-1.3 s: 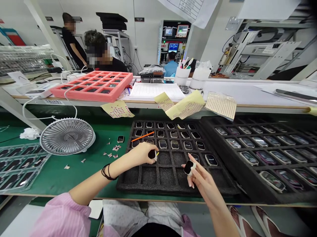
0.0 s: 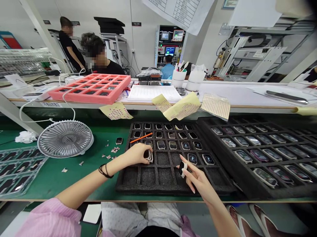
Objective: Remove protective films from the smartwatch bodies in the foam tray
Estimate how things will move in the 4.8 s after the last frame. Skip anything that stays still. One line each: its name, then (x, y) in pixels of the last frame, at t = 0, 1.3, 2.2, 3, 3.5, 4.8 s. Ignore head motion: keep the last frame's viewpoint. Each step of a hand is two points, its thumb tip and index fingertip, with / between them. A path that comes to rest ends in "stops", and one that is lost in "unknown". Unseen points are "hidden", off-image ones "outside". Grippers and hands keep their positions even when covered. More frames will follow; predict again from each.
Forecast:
silver smartwatch body: (183, 169) (181, 177) (182, 174) stops
silver smartwatch body: (148, 155) (138, 159) (154, 167) (154, 168) (157, 169) hidden
silver smartwatch body: hidden (135, 159) (151, 168) (150, 170) (153, 171) hidden
silver smartwatch body: hidden (133, 159) (147, 169) (146, 171) (149, 173) hidden
silver smartwatch body: hidden (129, 159) (144, 169) (143, 172) (145, 175) hidden
left hand: (147, 162)/(152, 153) (136, 165)/(139, 152) (113, 158)/(112, 159) (135, 177)/(140, 174) (138, 181)/(144, 177) unknown
right hand: (183, 168)/(180, 156) (177, 171)/(176, 158) (152, 161)/(147, 153) (151, 161)/(142, 157) (153, 162)/(142, 160) unknown

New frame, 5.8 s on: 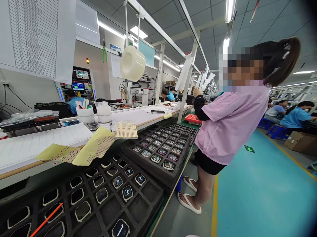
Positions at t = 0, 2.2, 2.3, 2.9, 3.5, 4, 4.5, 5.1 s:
silver smartwatch body: hidden hidden hidden outside outside outside outside (94, 227)
silver smartwatch body: hidden hidden hidden outside outside outside outside (85, 235)

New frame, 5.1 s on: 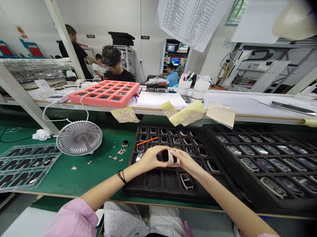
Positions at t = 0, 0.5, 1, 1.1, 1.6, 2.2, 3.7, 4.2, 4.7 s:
orange pry stick: (147, 141) (147, 141) (147, 141) (147, 141) (152, 140) (178, 158) (167, 136) (154, 136) (119, 151)
silver smartwatch body: (191, 151) (191, 151) (191, 151) (191, 151) (190, 149) (186, 154) (173, 143) (179, 139) (191, 150)
silver smartwatch body: (164, 156) (159, 159) (155, 161) stops
left hand: (168, 164)/(170, 149) (163, 163)/(167, 151) (156, 157)/(160, 153) (153, 147)/(155, 144) (150, 139)/(150, 141) (175, 159)/(174, 170) (172, 139)/(167, 145) (157, 141)/(154, 148) (120, 152)/(118, 158)
right hand: (171, 151)/(167, 149) (178, 155)/(173, 153) (187, 149)/(185, 147) (185, 147)/(183, 147) (188, 148)/(189, 146) (184, 146)/(183, 148) (173, 135)/(173, 135) (181, 134)/(180, 133) (192, 146)/(191, 146)

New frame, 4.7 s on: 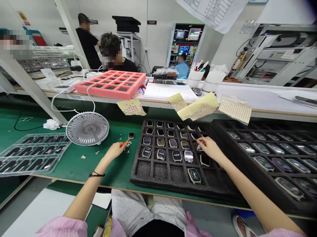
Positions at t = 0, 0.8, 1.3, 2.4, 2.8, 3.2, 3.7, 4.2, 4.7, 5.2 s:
orange pry stick: (125, 143) (178, 160) (182, 162) (183, 162) (125, 143) (122, 146) (188, 162) (193, 164) (191, 163) (183, 160)
silver smartwatch body: (206, 149) (190, 154) (188, 159) (185, 162) (212, 140) (213, 145) stops
silver smartwatch body: (223, 161) (223, 161) (223, 161) (223, 161) (223, 161) (221, 160) (208, 158) (197, 161) (194, 161) (184, 163)
left hand: (126, 144)/(124, 150) (173, 162)/(173, 170) (178, 164)/(178, 176) (183, 166)/(177, 173) (127, 145)/(123, 152) (125, 146)/(121, 147) (178, 166)/(179, 175) (184, 166)/(184, 178) (182, 167)/(182, 178) (171, 166)/(171, 177)
right hand: (200, 141)/(198, 141) (191, 148)/(188, 145) (186, 149)/(186, 153) (179, 155)/(179, 156) (209, 137)/(209, 138) (218, 152)/(218, 150) (208, 152)/(205, 152) (192, 151)/(191, 156) (191, 152)/(191, 157) (180, 155)/(180, 158)

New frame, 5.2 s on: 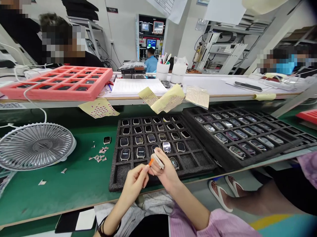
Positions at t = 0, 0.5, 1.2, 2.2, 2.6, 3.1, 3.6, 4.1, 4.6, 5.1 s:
orange pry stick: (150, 163) (113, 162) (98, 154) (159, 162) (160, 164) (157, 167) (120, 163) (95, 159) (146, 160) (157, 161)
silver smartwatch body: (158, 161) (176, 147) hidden (193, 145) stops
silver smartwatch body: (181, 147) (180, 147) (179, 146) (163, 158) (165, 159) (161, 164) (170, 152) (176, 145) (181, 146) (181, 146)
silver smartwatch body: (166, 147) (166, 147) (166, 147) (166, 147) (166, 147) (166, 147) (166, 147) (166, 147) (165, 149) (161, 157)
left hand: (148, 165)/(151, 175) (119, 163)/(117, 172) (101, 155)/(101, 156) (156, 165)/(160, 176) (157, 167)/(161, 178) (155, 169)/(158, 181) (127, 162)/(124, 172) (100, 157)/(98, 162) (143, 162)/(146, 171) (154, 164)/(157, 175)
right hand: (155, 151)/(157, 155) (175, 143)/(176, 142) (179, 146)/(179, 143) (160, 150)/(160, 153) (163, 150)/(163, 154) (157, 153)/(157, 154) unknown

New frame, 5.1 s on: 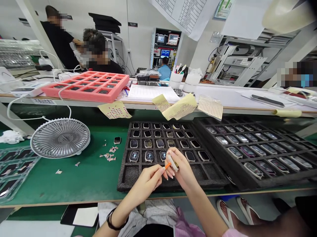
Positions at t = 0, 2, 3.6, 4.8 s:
orange pry stick: (167, 166) (146, 159) (147, 161) (132, 182)
silver smartwatch body: (172, 162) (176, 154) stops
left hand: (165, 168)/(166, 180) (151, 168)/(151, 167) (153, 165)/(147, 171) (131, 180)/(134, 178)
right hand: (169, 152)/(169, 156) (177, 165)/(175, 163) unknown

